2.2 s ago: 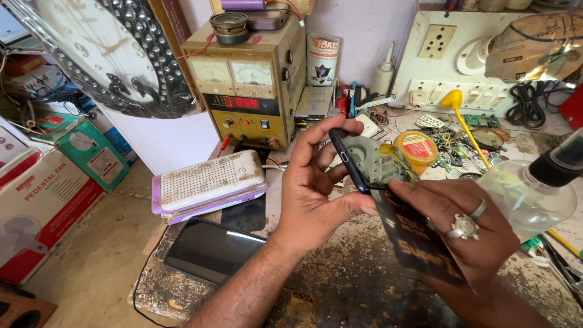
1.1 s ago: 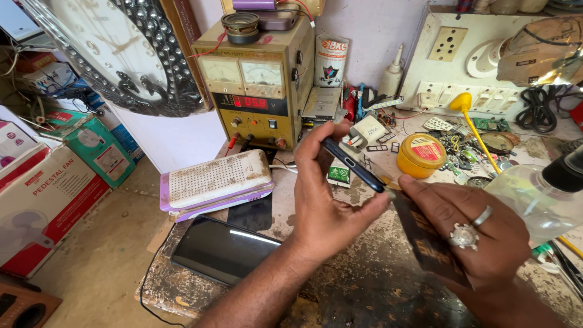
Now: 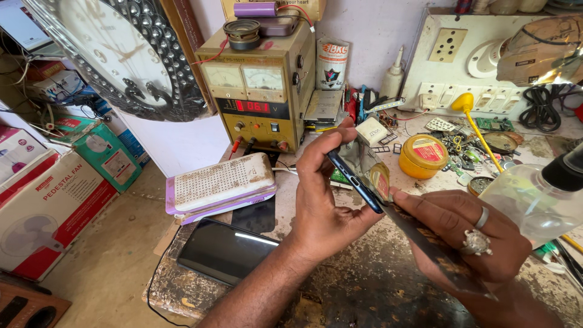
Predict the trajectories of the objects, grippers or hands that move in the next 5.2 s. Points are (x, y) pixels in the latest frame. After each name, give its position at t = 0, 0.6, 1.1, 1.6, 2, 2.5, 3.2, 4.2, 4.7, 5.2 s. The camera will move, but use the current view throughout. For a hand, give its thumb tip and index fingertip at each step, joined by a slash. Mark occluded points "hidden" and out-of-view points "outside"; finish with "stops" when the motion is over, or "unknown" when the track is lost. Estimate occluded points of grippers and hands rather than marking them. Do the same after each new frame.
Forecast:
black plastic pry card: (432, 250) (433, 248) (427, 254) (431, 269) (438, 269) (426, 269) (417, 272) (408, 276) (414, 250) (393, 236)
left hand: (390, 186)/(336, 138) (385, 191)/(335, 140) (389, 189)/(343, 137) (385, 187)/(346, 142) (392, 201)/(346, 146) (381, 182)/(346, 142) (378, 191)/(350, 143) (375, 192)/(353, 151) (385, 189)/(350, 136) (369, 190)/(344, 134)
right hand: (400, 208)/(405, 188) (406, 216)/(408, 196) (392, 224)/(402, 194) (401, 232)/(404, 199) (406, 228)/(409, 198) (407, 234)/(409, 195) (408, 228)/(407, 199) (415, 246)/(406, 214) (394, 226)/(402, 190) (388, 239)/(391, 193)

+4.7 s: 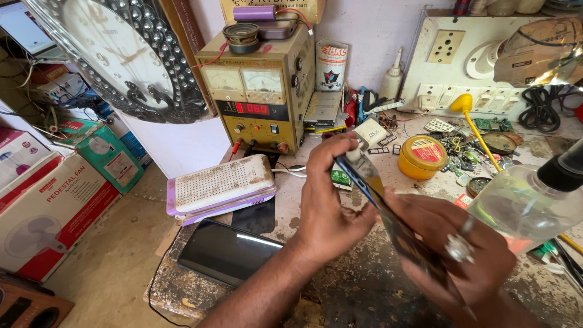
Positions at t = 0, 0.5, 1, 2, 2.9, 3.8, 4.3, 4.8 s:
black plastic pry card: (412, 251) (392, 237) (406, 242) (411, 260) (401, 263) (401, 249) (407, 249) (406, 240)
left hand: (384, 190)/(348, 138) (368, 191)/(342, 135) (381, 195)/(348, 138) (371, 195)/(352, 149) (391, 193)/(344, 149) (378, 185)/(351, 149) (378, 190)/(348, 152) (362, 197)/(348, 152)
right hand: (392, 227)/(399, 191) (387, 240)/(390, 194) (390, 234)/(396, 194) (391, 239)/(400, 200) (394, 234)/(399, 203) (385, 250)/(400, 200) (395, 245)/(404, 201) (405, 245)/(405, 199)

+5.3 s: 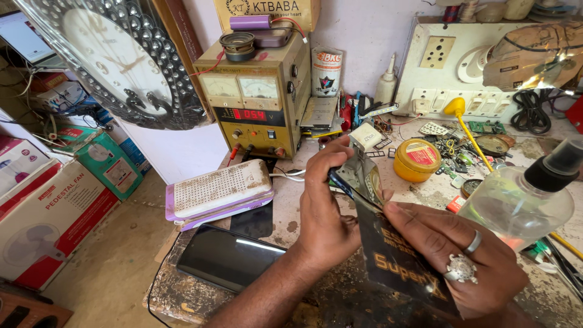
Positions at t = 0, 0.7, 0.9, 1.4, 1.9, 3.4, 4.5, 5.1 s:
dark blue smartphone: (356, 179) (360, 183) (360, 183) (363, 185) (364, 183) (358, 180) (357, 172) (374, 186)
black plastic pry card: (399, 260) (406, 253) (407, 252) (407, 249) (395, 272) (357, 202) (313, 154) (334, 156)
clear spray bottle with black nozzle: (513, 204) (513, 204) (513, 204) (513, 204) (513, 204) (513, 204) (513, 204) (485, 214)
small clear bottle cap: (566, 156) (566, 156) (566, 156) (566, 156) (566, 156) (566, 156) (406, 255) (405, 257)
left hand: (386, 195)/(343, 153) (365, 198)/(351, 157) (367, 197)/(351, 157) (379, 194)/(352, 157) (392, 204)/(359, 165) (385, 199)/(348, 146) (377, 191)/(336, 137) (395, 208)/(358, 142)
right hand: (396, 241)/(400, 206) (394, 257)/(405, 205) (396, 254)/(404, 204) (392, 244)/(401, 204) (392, 235)/(395, 206) (430, 247)/(486, 209) (399, 268)/(405, 236) (479, 170)/(530, 122)

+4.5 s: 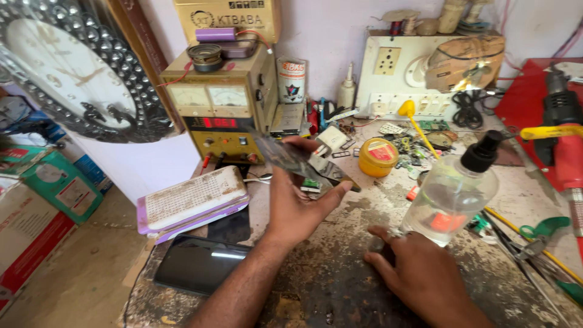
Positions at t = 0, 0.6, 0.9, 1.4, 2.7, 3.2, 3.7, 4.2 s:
dark blue smartphone: (326, 171) (343, 183) (349, 194) (347, 202) (346, 189) (333, 176) (343, 185) (353, 227)
black plastic pry card: (284, 157) (305, 158) (321, 152) (317, 152) (306, 134) (269, 133) (277, 131) (304, 145)
clear spray bottle with black nozzle: (451, 195) (434, 196) (407, 189) (391, 200) (407, 164) (408, 169) stops
small clear bottle cap: (376, 244) (375, 245) (375, 245) (375, 245) (375, 245) (294, 300) (491, 85) (438, 105)
left hand: (346, 187)/(305, 140) (363, 201)/(326, 143) (360, 218)/(341, 154) (356, 218)/(338, 151) (356, 201)/(334, 152) (328, 163)/(322, 158) (335, 183)/(319, 146) (328, 203)/(346, 163)
right hand: (371, 258)/(375, 228) (430, 161)/(465, 118) (381, 195)/(400, 127) (356, 209)/(337, 153) (387, 147)/(436, 91) (297, 324)/(291, 283) (474, 108)/(487, 76) (435, 108)/(455, 113)

